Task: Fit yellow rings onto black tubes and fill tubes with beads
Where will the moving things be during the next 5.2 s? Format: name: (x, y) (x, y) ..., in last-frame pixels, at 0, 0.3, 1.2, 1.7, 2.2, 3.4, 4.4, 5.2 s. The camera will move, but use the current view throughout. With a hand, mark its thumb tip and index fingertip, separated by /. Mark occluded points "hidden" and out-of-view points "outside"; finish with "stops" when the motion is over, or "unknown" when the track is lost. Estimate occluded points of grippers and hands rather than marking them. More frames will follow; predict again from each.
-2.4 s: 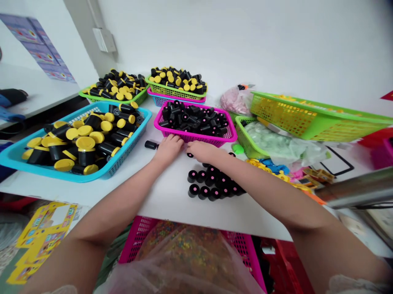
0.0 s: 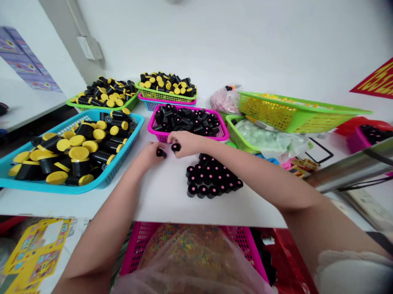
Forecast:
translucent plastic bag of beads: (192, 263) (192, 263) (192, 263) (192, 263) (192, 263) (186, 293) outside outside
black tube with pink tip: (161, 153) (184, 159) (187, 161) (187, 161) (187, 161) hidden hidden hidden
black tube with pink tip: (176, 148) (193, 157) hidden hidden hidden hidden hidden hidden
handful of black tubes: hidden hidden (196, 125) (200, 115) (192, 137) hidden hidden hidden
left hand: (163, 157)/(164, 149) (183, 165)/(188, 151) (172, 157)/(184, 154) (178, 147)/(183, 142) (175, 145)/(179, 140) (186, 157)/(184, 146) outside/(172, 270) (194, 237)/(188, 207)
right hand: (177, 155)/(168, 146) (194, 162)/(187, 156) (198, 134)/(192, 125) (193, 125)/(193, 117) (190, 141)/(184, 133) outside/(221, 274) outside/(222, 265) outside

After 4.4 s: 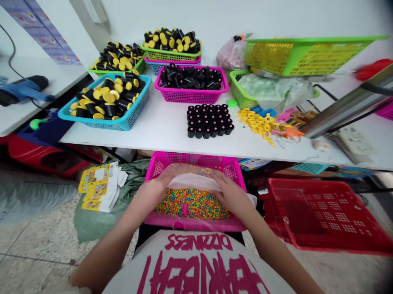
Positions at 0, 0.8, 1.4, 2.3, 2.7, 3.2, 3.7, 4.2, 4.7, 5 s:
small pink scoop: (185, 210) hidden hidden (197, 197) (196, 199) (200, 195) (199, 198) (198, 201) hidden hidden
black tube with pink tip: hidden hidden (189, 204) (182, 204) (182, 204) (186, 202) (183, 200) (185, 206) (170, 180) (159, 126)
left hand: (164, 188)/(177, 172) (189, 147)/(186, 133) (187, 207)/(197, 193) (185, 208)/(189, 198) (185, 208)/(189, 198) (187, 209)/(188, 197) (183, 204)/(185, 193) (186, 212)/(189, 200) (171, 183)/(172, 171) (163, 129)/(159, 123)
right hand: (212, 191)/(211, 175) (206, 200)/(200, 199) (201, 197)/(193, 197) (194, 205)/(182, 198) (193, 204)/(180, 200) (193, 203)/(186, 196) (202, 207)/(192, 205) (197, 206)/(183, 203) (215, 205)/(201, 200) (211, 204)/(199, 201)

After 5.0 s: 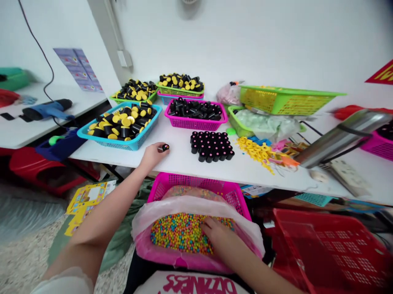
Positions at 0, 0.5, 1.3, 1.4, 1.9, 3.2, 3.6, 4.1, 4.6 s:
black tube with pink tip: hidden (194, 149) (182, 238) (183, 238) (185, 235) (164, 174) (162, 148) stops
black tube with pink tip: hidden hidden hidden hidden hidden hidden hidden (192, 144) (181, 237)
left hand: (169, 151)/(166, 145) (197, 151)/(195, 137) (184, 244)/(187, 230) (185, 244)/(188, 231) (185, 243)/(188, 228) (167, 181)/(167, 169) (169, 150)/(162, 136) (195, 146)/(191, 141) (181, 245)/(188, 232)
right hand: (214, 235)/(201, 230) (209, 229)/(197, 232) (196, 234)/(187, 228) (195, 233)/(185, 229) (204, 233)/(190, 227) (216, 237)/(202, 234) (203, 233)/(193, 234) (195, 236)/(184, 236) (196, 236)/(188, 231)

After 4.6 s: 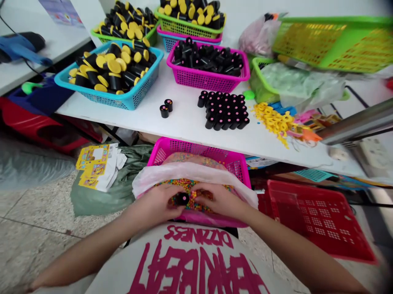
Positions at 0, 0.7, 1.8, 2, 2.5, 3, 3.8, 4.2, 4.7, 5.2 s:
black tube with pink tip: (182, 198) (182, 198) (162, 110) stops
black tube with pink tip: hidden hidden (203, 98) (203, 99) (193, 157) (183, 199) (187, 195) (188, 197) (176, 188) (184, 197)
left hand: (182, 205)/(189, 195) (187, 203)/(192, 191) (193, 105)/(192, 91) (204, 102)/(201, 94) (193, 167)/(189, 151) (182, 196)/(182, 186) (191, 204)/(190, 190) (191, 205)/(191, 188) (177, 195)/(182, 178) (187, 207)/(193, 192)
right hand: (196, 198)/(189, 194) (195, 202)/(185, 193) (198, 196)/(188, 194) (199, 198)/(186, 195) (202, 196)/(191, 195) (203, 199)/(194, 195) (206, 195)/(196, 191) (196, 202)/(185, 196) (206, 198)/(195, 193) (195, 199)/(187, 196)

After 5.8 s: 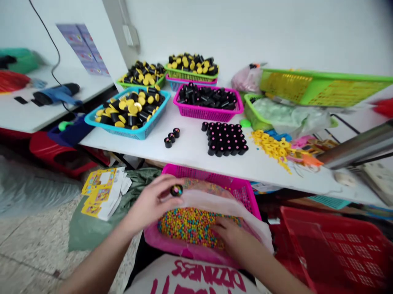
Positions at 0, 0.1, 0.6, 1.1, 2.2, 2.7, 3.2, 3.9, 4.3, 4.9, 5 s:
small pink scoop: hidden hidden hidden hidden hidden hidden hidden hidden hidden (203, 216) (215, 210)
black tube with pink tip: (176, 190) (166, 157) (170, 133) (167, 135) stops
black tube with pink tip: (205, 127) (205, 127) (205, 127) (201, 126) (184, 224) (164, 156) (164, 134) stops
black tube with pink tip: hidden hidden hidden hidden hidden hidden hidden (197, 194) (187, 224) stops
left hand: (181, 195)/(183, 181) (171, 165)/(168, 152) (180, 133)/(174, 120) (202, 131)/(205, 125) (192, 232)/(196, 223) (169, 164)/(162, 145) (180, 145)/(175, 130) (198, 201)/(206, 191) (189, 231)/(194, 220) (191, 233)/(195, 220) (191, 235)/(195, 220)
right hand: (226, 232)/(210, 230) (220, 227)/(207, 224) (195, 223)/(191, 219) (205, 223)/(193, 220) (196, 233)/(188, 224) (227, 225)/(213, 222) (202, 226)/(193, 221) (207, 227)/(193, 223) (202, 222)/(190, 217) (205, 225)/(192, 219) (216, 223)/(200, 218)

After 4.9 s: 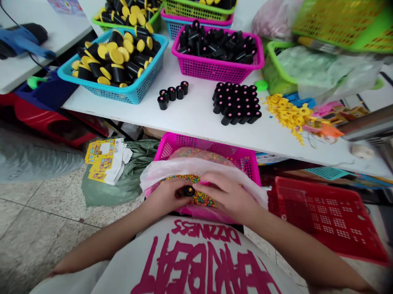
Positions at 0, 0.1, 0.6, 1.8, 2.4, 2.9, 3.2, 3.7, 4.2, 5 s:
small pink scoop: (204, 184) (218, 179) hidden hidden hidden hidden hidden hidden hidden hidden
black tube with pink tip: (187, 191) (188, 191) (156, 104) (162, 100) stops
black tube with pink tip: hidden hidden hidden (186, 151) (192, 190) (186, 187) (154, 112) (161, 104) stops
black tube with pink tip: hidden hidden hidden hidden hidden hidden hidden (219, 96) (219, 98) (187, 191)
left hand: (191, 198)/(195, 187) (191, 200)/(195, 187) (165, 112)/(150, 87) (192, 158)/(193, 148) (197, 199)/(196, 190) (186, 191)/(189, 178) (159, 116)/(154, 108) (163, 106)/(152, 90) (222, 101)/(221, 94) (194, 199)/(196, 188)
right hand: (206, 192)/(193, 186) (218, 190)/(201, 185) (211, 189)/(199, 188) (206, 189)/(196, 184) (201, 196)/(192, 187) (216, 201)/(202, 195) (215, 180)/(204, 175) (201, 183)/(193, 186) (201, 188)/(191, 190) (202, 193)/(190, 185)

